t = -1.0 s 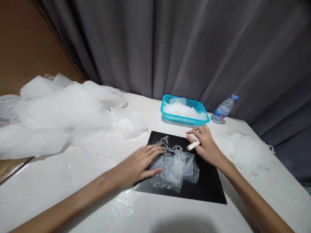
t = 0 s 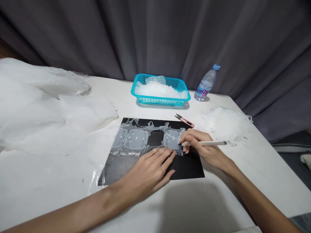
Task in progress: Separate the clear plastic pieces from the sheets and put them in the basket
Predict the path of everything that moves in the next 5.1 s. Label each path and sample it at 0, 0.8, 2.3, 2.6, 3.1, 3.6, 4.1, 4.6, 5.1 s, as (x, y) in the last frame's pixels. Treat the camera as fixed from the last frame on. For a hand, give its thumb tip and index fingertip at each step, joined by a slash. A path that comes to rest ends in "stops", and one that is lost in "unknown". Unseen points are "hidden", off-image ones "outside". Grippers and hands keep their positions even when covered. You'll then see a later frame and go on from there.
white tweezers: (204, 144) (199, 154) (218, 126) (197, 136) (207, 134) (193, 162) (195, 148) (200, 159) (189, 151)
partly stripped clear plastic sheet: (147, 138) (147, 138) (184, 150) (176, 158) (181, 153) (175, 160) (180, 153) (178, 156) (170, 154)
clear square plastic piece: (173, 139) (173, 139) (175, 129) (159, 140) (154, 157) (153, 153) (150, 151) (146, 145) (149, 105)
left hand: (173, 171)/(177, 154) (174, 170)/(177, 153) (170, 169)/(172, 162) (157, 152)/(145, 141) (159, 146)/(160, 150) (155, 141)/(157, 145) (154, 140)/(153, 145) (149, 135)/(147, 139) (152, 95)/(147, 99)
right hand: (188, 137)/(182, 144) (178, 151)/(177, 153) (192, 122)/(189, 131) (177, 135)/(169, 139) (191, 125)/(182, 135) (172, 145)/(168, 148) (185, 144)/(186, 140) (193, 152)/(193, 149) (180, 142)/(181, 151)

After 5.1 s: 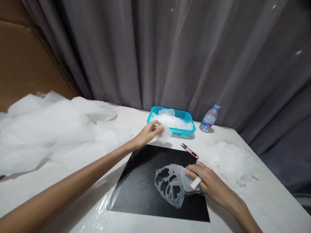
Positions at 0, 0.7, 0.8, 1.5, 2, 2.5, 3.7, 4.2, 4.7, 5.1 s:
white tweezers: (196, 183) (208, 159) (201, 163) (201, 166) (199, 167) (188, 195) (184, 211) (182, 209) (187, 219) (199, 169)
partly stripped clear plastic sheet: (177, 183) (171, 170) (169, 173) (164, 174) (162, 171) (157, 166) stops
clear square plastic piece: hidden hidden hidden (158, 180) (159, 180) (160, 173) (160, 173) (160, 173) (160, 173) (170, 153)
left hand: (167, 126)/(162, 128) (172, 155)/(174, 156) (167, 150)/(170, 154) (144, 172)/(138, 167) (147, 176)/(145, 153) (154, 226)/(163, 190) (153, 221)/(164, 187) (152, 222)/(163, 188) (153, 223)/(163, 188) (155, 210)/(161, 185)
right hand: (187, 171)/(188, 182) (195, 150)/(189, 151) (187, 158)/(187, 154) (194, 160)/(192, 160) (194, 151)/(190, 147) (166, 186)/(167, 186) (167, 190)/(162, 192) (166, 191)/(159, 183) (170, 179)/(162, 174) (182, 153)/(178, 153)

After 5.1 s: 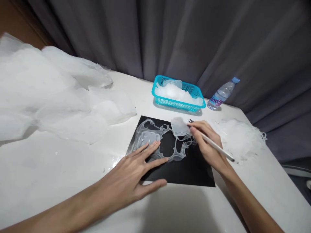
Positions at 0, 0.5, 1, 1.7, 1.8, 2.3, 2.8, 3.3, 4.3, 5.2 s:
white tweezers: (213, 144) (213, 152) (194, 161) (190, 161) (205, 154) (188, 154) (192, 147) (171, 176) (181, 170) (185, 161)
partly stripped clear plastic sheet: (164, 139) (173, 139) stops
clear square plastic piece: (180, 126) (164, 144) (165, 142) (163, 155) (161, 154) (165, 158) (164, 156) (157, 146) (158, 140) (162, 139)
left hand: (163, 178)/(167, 157) (168, 140)/(162, 148) (166, 141)/(166, 144) (173, 156)/(171, 154) (171, 155)/(170, 149) (170, 156)/(166, 162) (169, 146)/(167, 153) (161, 133)/(160, 142) (160, 133)/(161, 134) (164, 138)/(162, 137)
right hand: (194, 128)/(188, 127) (197, 134)/(186, 144) (174, 147)/(174, 148) (183, 148)/(181, 148) (186, 143)/(183, 140) (172, 146)/(173, 151) (189, 135)/(188, 132) (167, 159)/(168, 159) (171, 154)/(171, 156) (170, 149)/(172, 153)

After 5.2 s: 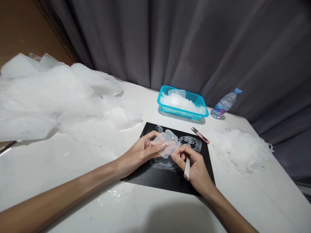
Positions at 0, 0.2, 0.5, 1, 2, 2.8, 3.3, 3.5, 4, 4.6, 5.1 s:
white tweezers: (187, 168) (189, 167) (171, 180) (187, 178) (193, 176) (188, 187) (197, 160) (215, 144) (216, 180) (178, 155) (182, 162)
partly stripped clear plastic sheet: (181, 146) (181, 146) (181, 146) (181, 146) (181, 146) (181, 146) (170, 150) (179, 152) (178, 152) (170, 150) (182, 149)
clear square plastic piece: (166, 144) (165, 144) (162, 131) hidden hidden hidden hidden hidden hidden hidden hidden
clear square plastic piece: (165, 162) (165, 162) (165, 162) (165, 162) (165, 162) (165, 162) (174, 140) (189, 131) (161, 162) (172, 172) (156, 153)
left hand: (168, 144)/(166, 143) (168, 144)/(167, 142) (166, 131)/(164, 130) (175, 116)/(175, 114) (157, 193)/(168, 169) (158, 189)/(167, 170) (158, 187)/(167, 172) (159, 182)/(167, 170) (164, 158)/(164, 161) (164, 177)/(168, 181) (157, 141)/(159, 147)
right hand: (173, 155)/(175, 160) (176, 153)/(178, 159) (170, 160)/(169, 163) (178, 154)/(172, 156) (170, 168)/(170, 172) (169, 171)/(166, 172) (188, 141)/(180, 136) (201, 128)/(194, 125) (190, 157)/(173, 167) (179, 144)/(179, 149) (182, 147)/(181, 143)

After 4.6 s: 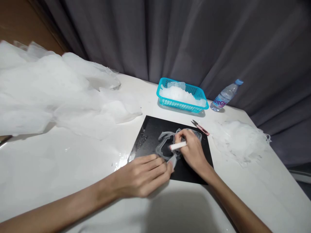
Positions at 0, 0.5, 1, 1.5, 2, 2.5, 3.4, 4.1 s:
white tweezers: (178, 146) (182, 153) (265, 133) (260, 137) (195, 145) (187, 138) (188, 141) (186, 151)
partly stripped clear plastic sheet: (170, 142) (182, 141) (248, 143) (241, 141) hidden hidden hidden hidden
clear square plastic piece: (172, 162) (156, 145) (158, 143) (158, 141) (159, 141) (177, 87) hidden hidden
clear six-piece plastic sheet: hidden hidden hidden hidden hidden (98, 101) (135, 95) (156, 155)
left hand: (165, 167)/(169, 171) (157, 133)/(159, 139) (151, 125)/(162, 135) (150, 125)/(162, 133) (151, 127)/(161, 135) (183, 80)/(180, 76) (100, 77)/(120, 79) (163, 136)/(159, 115)
right hand: (179, 136)/(178, 141) (182, 139)/(180, 135) (259, 127)/(259, 132) (264, 121)/(257, 117) (195, 134)/(195, 133) (189, 135)/(188, 132) (188, 137)/(187, 133) (179, 146)/(185, 125)

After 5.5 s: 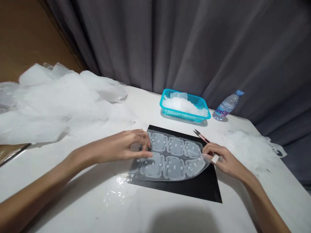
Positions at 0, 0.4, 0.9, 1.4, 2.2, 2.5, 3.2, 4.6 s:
white tweezers: (215, 159) (206, 154) (202, 157) (224, 154) (213, 167) (212, 167) (212, 178) (215, 174)
clear six-piece plastic sheet: (170, 157) (180, 160) stops
clear square plastic piece: (192, 150) (195, 149) (195, 149) (195, 149) (195, 149) (195, 149) (195, 149) (186, 148)
left hand: (150, 155)/(146, 157) (165, 164)/(169, 141) (153, 160)/(160, 140) (187, 166)/(187, 157) (187, 168)/(186, 150) (187, 168)/(187, 151) (188, 169)/(186, 150) (185, 144)/(189, 151)
right hand: (203, 154)/(208, 163) (200, 150)/(203, 148) (199, 147)/(196, 147) (210, 143)/(203, 149) (195, 162)/(194, 163) (194, 160)/(193, 163) (193, 164)/(189, 164) (201, 149)/(192, 143)

